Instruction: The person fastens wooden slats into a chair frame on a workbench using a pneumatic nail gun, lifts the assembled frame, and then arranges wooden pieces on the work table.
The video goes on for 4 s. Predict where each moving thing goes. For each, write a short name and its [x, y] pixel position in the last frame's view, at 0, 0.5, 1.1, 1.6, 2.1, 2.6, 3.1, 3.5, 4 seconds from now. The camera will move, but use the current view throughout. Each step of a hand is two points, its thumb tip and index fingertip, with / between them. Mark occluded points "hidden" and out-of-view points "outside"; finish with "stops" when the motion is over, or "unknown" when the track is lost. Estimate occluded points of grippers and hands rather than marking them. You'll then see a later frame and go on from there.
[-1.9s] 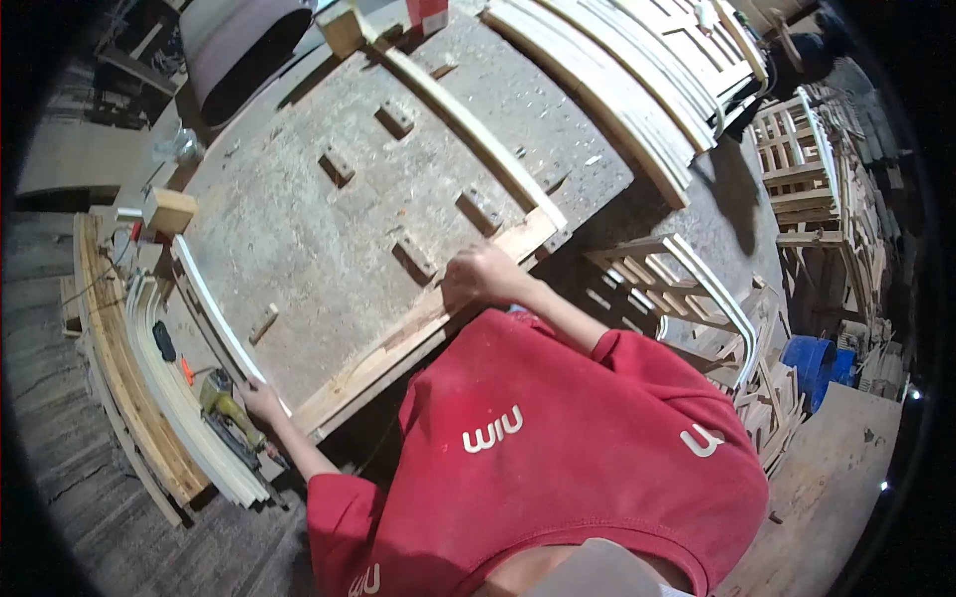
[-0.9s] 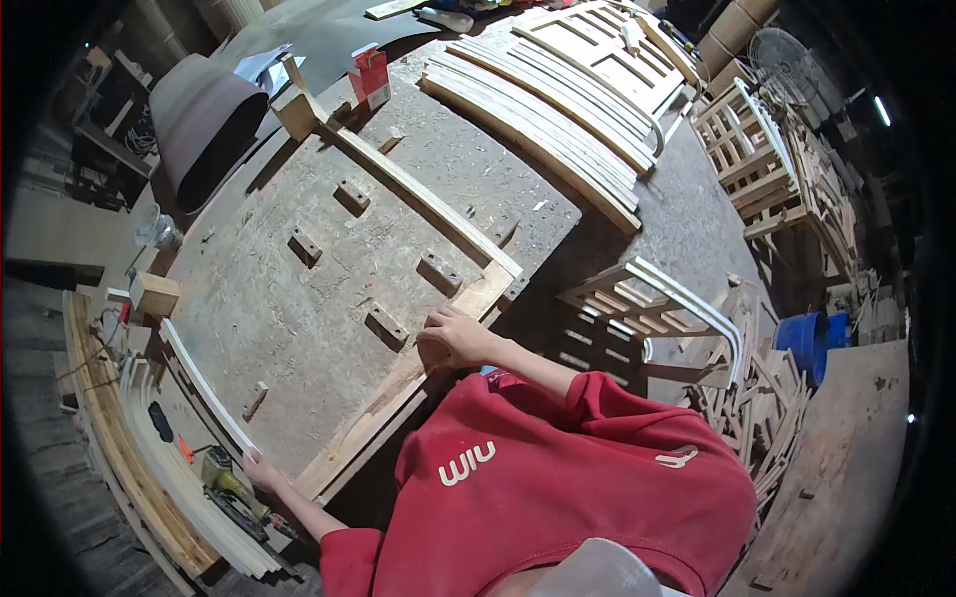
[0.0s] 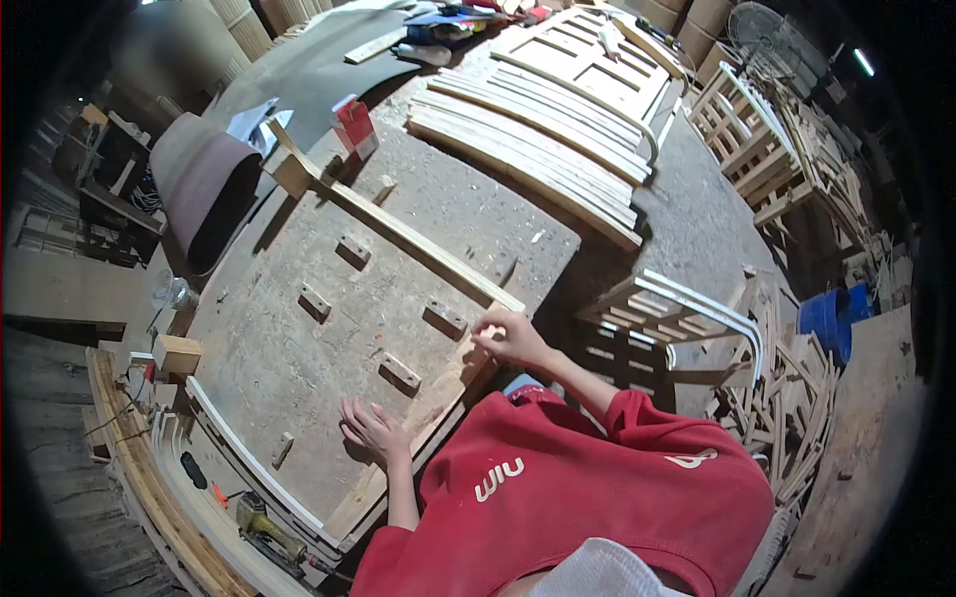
left hand: [373, 407]/[357, 400] [373, 410]/[356, 402] [373, 411]/[355, 406] [375, 411]/[357, 405] [525, 522]/[562, 530] outside/[648, 573] [606, 592]/[662, 551] [590, 595]/[628, 570] [582, 592]/[587, 571]
right hand: [479, 339]/[480, 333] [448, 372]/[450, 367] [443, 385]/[444, 375] [445, 384]/[449, 376] [443, 403]/[444, 390] [442, 394]/[443, 382] stops

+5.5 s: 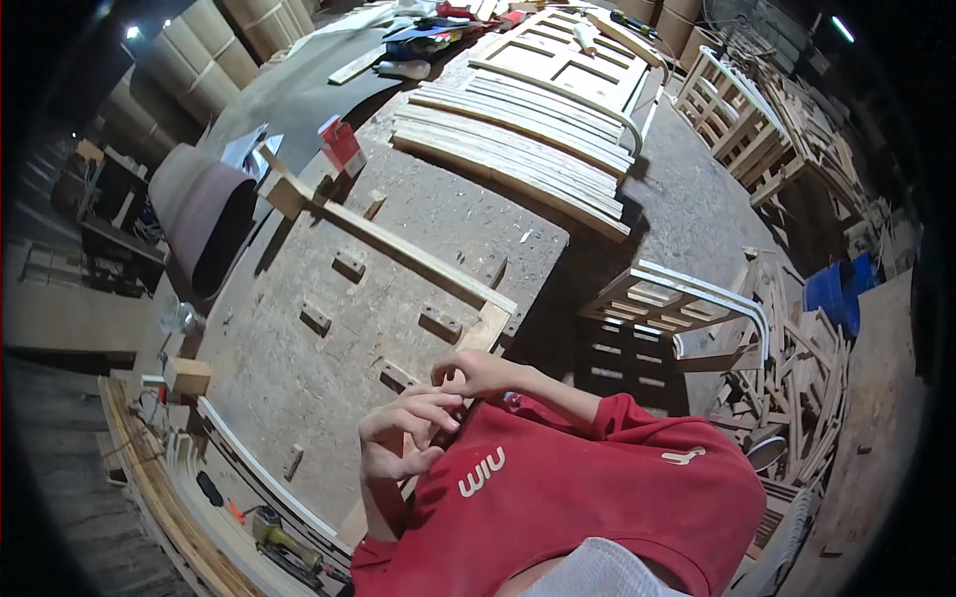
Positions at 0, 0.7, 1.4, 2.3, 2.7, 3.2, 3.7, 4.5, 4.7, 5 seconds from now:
left hand: [446, 467]/[426, 455] [535, 351]/[526, 335] [550, 330]/[551, 320] [562, 319]/[560, 311] [567, 326]/[564, 319] [571, 348]/[566, 344] [561, 438]/[561, 432] [621, 472]/[620, 468] [672, 470]/[673, 468] [734, 488]/[734, 487]
right hand: [443, 393]/[441, 383] [526, 322]/[513, 310] [550, 289]/[540, 280] [589, 237]/[585, 232] [595, 230]/[591, 224] [592, 237]/[605, 187] [582, 346]/[615, 281] [675, 446]/[687, 424] [689, 478]/[695, 466] [745, 494]/[748, 488]

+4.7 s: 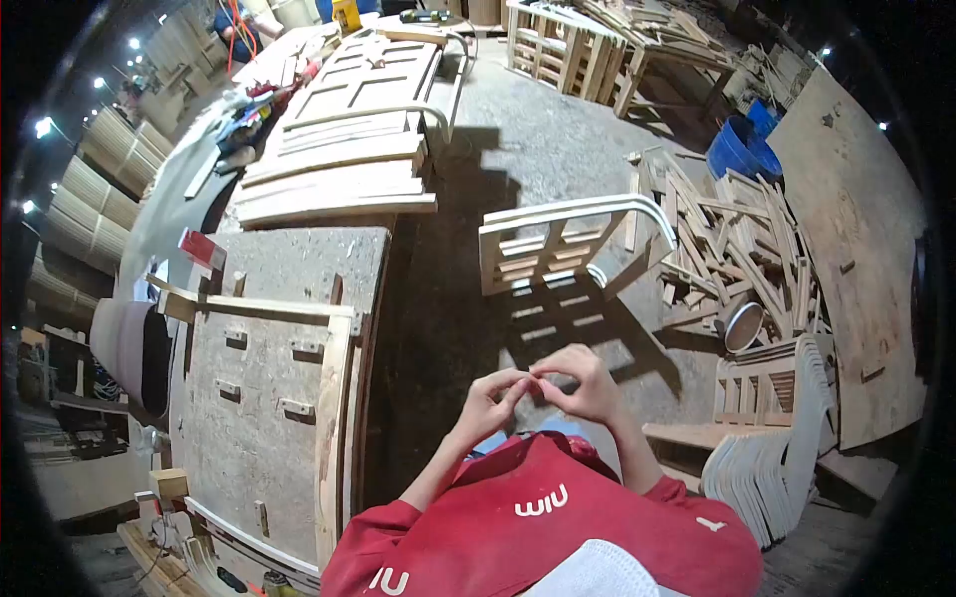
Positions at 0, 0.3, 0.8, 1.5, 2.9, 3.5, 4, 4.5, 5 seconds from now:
left hand: [528, 386]/[533, 384] [639, 375]/[645, 374] [697, 378]/[699, 368] [684, 385]/[686, 372] [368, 407]/[354, 382] [301, 381]/[281, 375] [304, 393]/[282, 388] [313, 398]/[304, 390] [284, 389]/[283, 382]
right hand: [545, 386]/[543, 371] [660, 375]/[660, 367] [706, 368]/[709, 363] [708, 345]/[709, 336] [353, 372]/[347, 367] [274, 378]/[269, 373] [296, 425]/[290, 426] [275, 409]/[265, 409] [270, 376]/[265, 373]

